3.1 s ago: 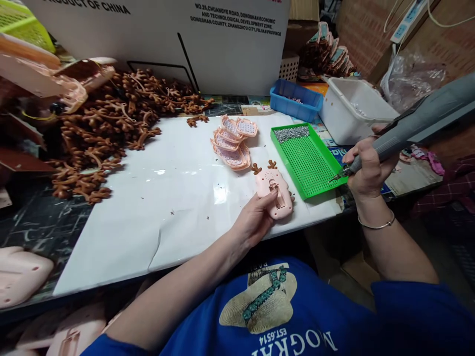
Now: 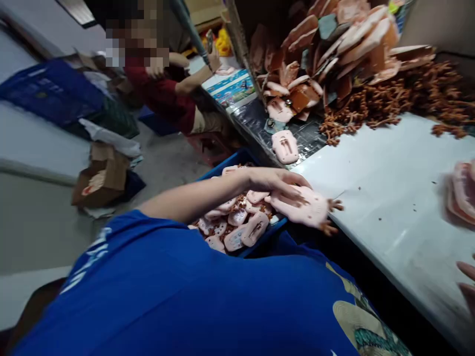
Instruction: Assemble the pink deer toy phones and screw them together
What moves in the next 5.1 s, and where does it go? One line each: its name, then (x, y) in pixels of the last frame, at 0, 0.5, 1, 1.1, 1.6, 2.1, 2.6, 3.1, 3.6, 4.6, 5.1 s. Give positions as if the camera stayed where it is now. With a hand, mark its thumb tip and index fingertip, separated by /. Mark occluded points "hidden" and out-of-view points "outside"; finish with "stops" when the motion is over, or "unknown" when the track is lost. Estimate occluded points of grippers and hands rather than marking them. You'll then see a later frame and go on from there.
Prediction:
assembled pink deer toy phone: (303, 207) (239, 176) (238, 172) stops
pink phone back shell: (285, 146) (285, 146) (285, 146) (285, 146) (303, 90) (433, 190) (422, 242) (419, 247) stops
green and brown circuit board with wired speaker: (274, 126) (274, 126) (274, 126) (278, 126) (306, 132) (442, 248) outside (445, 231) (398, 211) (391, 214) (409, 221)
left hand: (301, 200)/(311, 190) (234, 188)/(236, 182) (262, 153)/(280, 139) (267, 153)/(295, 142) (307, 128)/(323, 57) (465, 226)/(456, 148) (424, 253)/outside (459, 260)/outside (424, 242)/(428, 209) (420, 243)/(428, 210) (426, 247)/(446, 189)

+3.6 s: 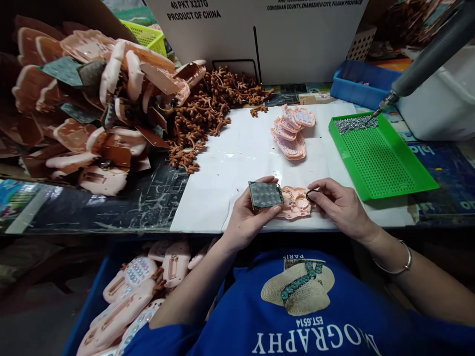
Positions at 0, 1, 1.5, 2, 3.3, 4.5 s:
green and brown circuit board with wired speaker: (266, 194) (264, 198) (272, 196) (302, 193) (326, 200) (326, 220)
left hand: (282, 207)/(273, 180) (280, 210)/(272, 183) (284, 211)/(264, 165) (297, 209)/(283, 160) (302, 204)/(299, 204) (301, 205)/(299, 205)
right hand: (308, 194)/(306, 191) (305, 201)/(300, 201) (308, 198)/(300, 194) (304, 190)/(302, 191) (322, 202)/(319, 201) (329, 222)/(317, 215)

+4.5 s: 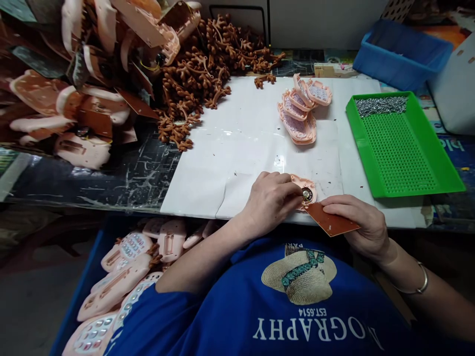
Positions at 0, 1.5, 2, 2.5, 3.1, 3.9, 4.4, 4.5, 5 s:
pink phone back shell: (304, 192) (302, 192) (303, 193) (303, 193) (303, 194) (303, 196) (305, 201) (305, 201) (289, 198)
green and brown circuit board with wired speaker: (332, 218) (326, 179) (331, 180) (328, 186) (318, 177) (313, 179) (306, 179) (305, 178) (295, 184)
left hand: (303, 196)/(301, 196) (303, 195)/(299, 200) (302, 197)/(303, 198) (303, 197)/(303, 197) (303, 198)/(303, 198) (302, 199)/(304, 199) (302, 199)/(307, 197) (303, 199)/(308, 197) (282, 206)/(285, 171)
right hand: (334, 218)/(322, 210) (324, 186)/(324, 178) (327, 185)/(328, 179) (326, 188)/(323, 185) (320, 181)/(311, 173) (316, 182)/(307, 168) (313, 181)/(304, 172) (311, 180)/(303, 174) (300, 182)/(295, 181)

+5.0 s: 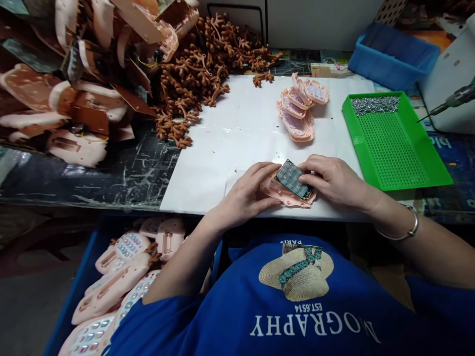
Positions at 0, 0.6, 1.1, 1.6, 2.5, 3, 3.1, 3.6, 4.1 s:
grey electric screwdriver: (460, 97) (460, 97) (460, 97) (460, 97) (460, 97) (460, 97) (460, 97) (460, 97) outside
pink phone back shell: (289, 193) (290, 196) (287, 197) (287, 197) (287, 197) (288, 197) (288, 197) (293, 190) (308, 191)
green and brown circuit board with wired speaker: (294, 180) (291, 192) (291, 194) (291, 195) (291, 195) (291, 195) (291, 195) (291, 193) (304, 190)
left hand: (282, 201)/(285, 167) (294, 211)/(276, 159) (290, 212)/(273, 161) (290, 212)/(274, 161) (291, 213)/(274, 162) (290, 212)/(275, 163) (289, 212)/(278, 164) (296, 208)/(302, 200) (296, 204)/(306, 196)
right hand: (299, 178)/(294, 177) (299, 201)/(289, 185) (301, 203)/(293, 187) (300, 203)/(292, 186) (299, 204)/(290, 185) (298, 203)/(291, 185) (298, 203)/(290, 185) (300, 203)/(290, 186) outside

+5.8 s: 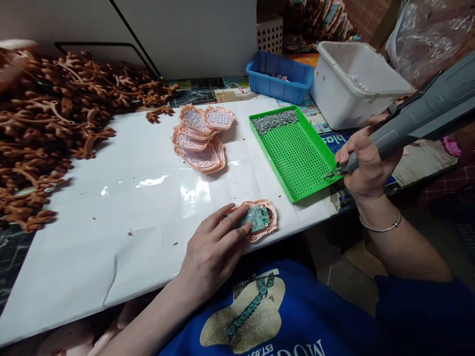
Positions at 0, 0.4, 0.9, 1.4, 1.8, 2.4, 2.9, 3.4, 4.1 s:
grey electric screwdriver: (419, 119) (380, 131) (313, 151) (305, 154) (329, 117) (422, 102) (427, 105) (339, 166) (251, 208)
pink phone back shell: (256, 220) (259, 220) (258, 222) (258, 221) (257, 222) (254, 221) (252, 223) (245, 231) (233, 241)
green and brown circuit board with wired speaker: (255, 219) (257, 219) (259, 220) (259, 219) (258, 219) (250, 220) (248, 221) (245, 229) (233, 233)
left hand: (243, 237)/(251, 229) (245, 238)/(253, 230) (247, 239)/(254, 229) (247, 239)/(255, 230) (245, 240)/(255, 230) (237, 239)/(252, 226) (239, 237)/(229, 202) (244, 241)/(207, 197) (242, 241)/(194, 203)

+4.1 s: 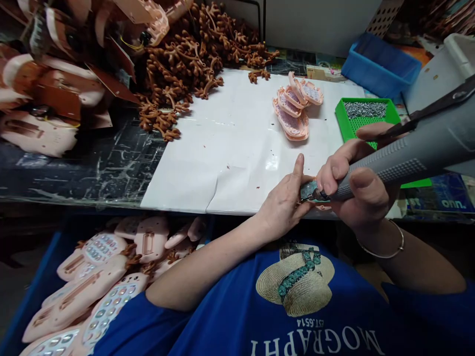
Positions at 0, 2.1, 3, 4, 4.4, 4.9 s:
grey electric screwdriver: (412, 156) outside stops
pink phone back shell: (315, 196) (289, 185) (305, 181) (301, 189) stops
green and brown circuit board with wired speaker: (310, 191) (287, 184) (303, 180) (299, 188) stops
brown plastic antlers: hidden (286, 149) (317, 171) (317, 193) stops
left hand: (311, 202)/(305, 151) (276, 149)/(272, 154) (304, 193)/(305, 181) (299, 201)/(303, 189) (299, 201)/(303, 190) (301, 205)/(302, 178)
right hand: (350, 172)/(363, 136) (363, 183)/(378, 157) (318, 182)/(317, 183) (312, 176)/(309, 178) (309, 177)/(308, 180) (315, 172)/(314, 166)

